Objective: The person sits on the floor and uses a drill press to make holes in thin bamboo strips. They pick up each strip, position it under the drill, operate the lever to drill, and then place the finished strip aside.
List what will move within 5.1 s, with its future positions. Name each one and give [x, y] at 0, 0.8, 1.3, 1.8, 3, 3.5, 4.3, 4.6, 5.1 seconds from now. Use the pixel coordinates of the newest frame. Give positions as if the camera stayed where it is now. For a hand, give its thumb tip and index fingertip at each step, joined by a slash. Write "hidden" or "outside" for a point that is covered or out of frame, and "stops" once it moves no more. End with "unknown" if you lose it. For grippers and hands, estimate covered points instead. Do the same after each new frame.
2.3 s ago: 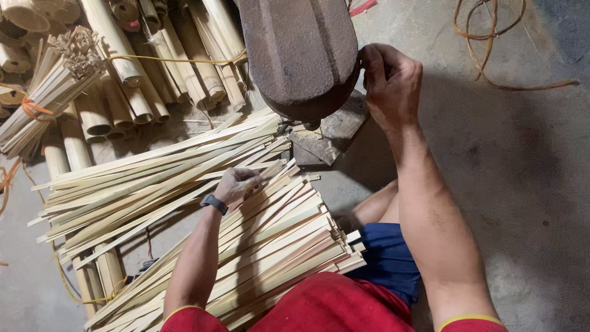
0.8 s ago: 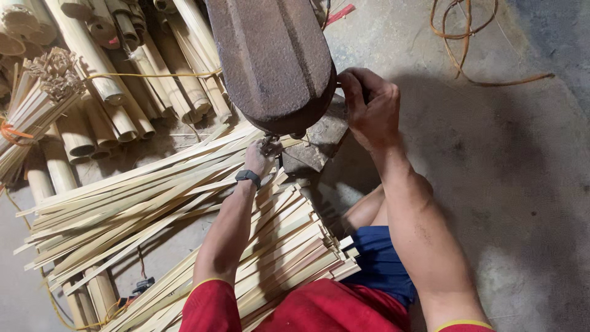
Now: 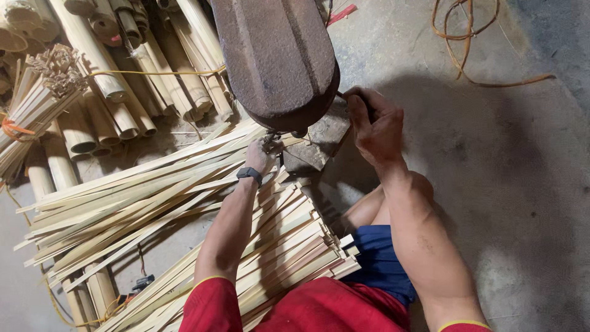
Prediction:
drill press feed lever: [345, 97] [348, 94] [344, 62] [344, 62] [343, 62] [345, 62] [348, 94] [347, 97] [347, 100]
thin bamboo strip: hidden hidden [186, 253] [190, 256] [161, 194] stops
left hand: [281, 146]/[278, 141] [278, 147]/[280, 143] [251, 161]/[245, 152] [262, 210]/[261, 191] [275, 155]/[273, 151] [278, 145]/[271, 144] stops
right hand: [351, 96]/[343, 96] [354, 92]/[346, 94] [343, 45]/[338, 54] [344, 47]/[338, 52] [345, 52]/[339, 61] [348, 52]/[342, 58] [352, 92]/[346, 93] [353, 97]/[346, 98] [352, 105]/[348, 101]

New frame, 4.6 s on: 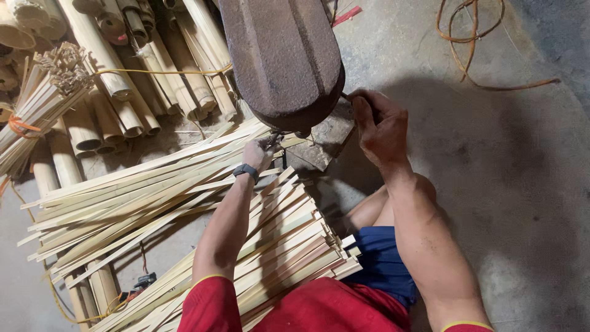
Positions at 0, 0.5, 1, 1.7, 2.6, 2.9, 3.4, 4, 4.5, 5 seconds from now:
drill press feed lever: [349, 99] [350, 102] [350, 101] [348, 53] [350, 52] [346, 56] [351, 59] [356, 92] [353, 103] [353, 47]
thin bamboo strip: hidden hidden hidden hidden [152, 212] [162, 193] [164, 191] [164, 191] [165, 190] [154, 190]
left hand: [280, 147]/[275, 140] [280, 147]/[276, 141] [281, 148]/[275, 142] [262, 171]/[257, 164] [279, 167]/[276, 166] [278, 156]/[277, 152] [280, 152]/[276, 148] [282, 152]/[279, 148] [281, 153]/[278, 149] [261, 150]/[262, 146]
right hand: [355, 98]/[348, 100] [355, 106]/[350, 102] [359, 100]/[353, 104] [357, 43]/[338, 59] [358, 44]/[343, 59] [352, 45]/[340, 58] [365, 47]/[346, 62] [371, 90]/[356, 103] [374, 102]/[355, 112] [379, 22]/[342, 44]

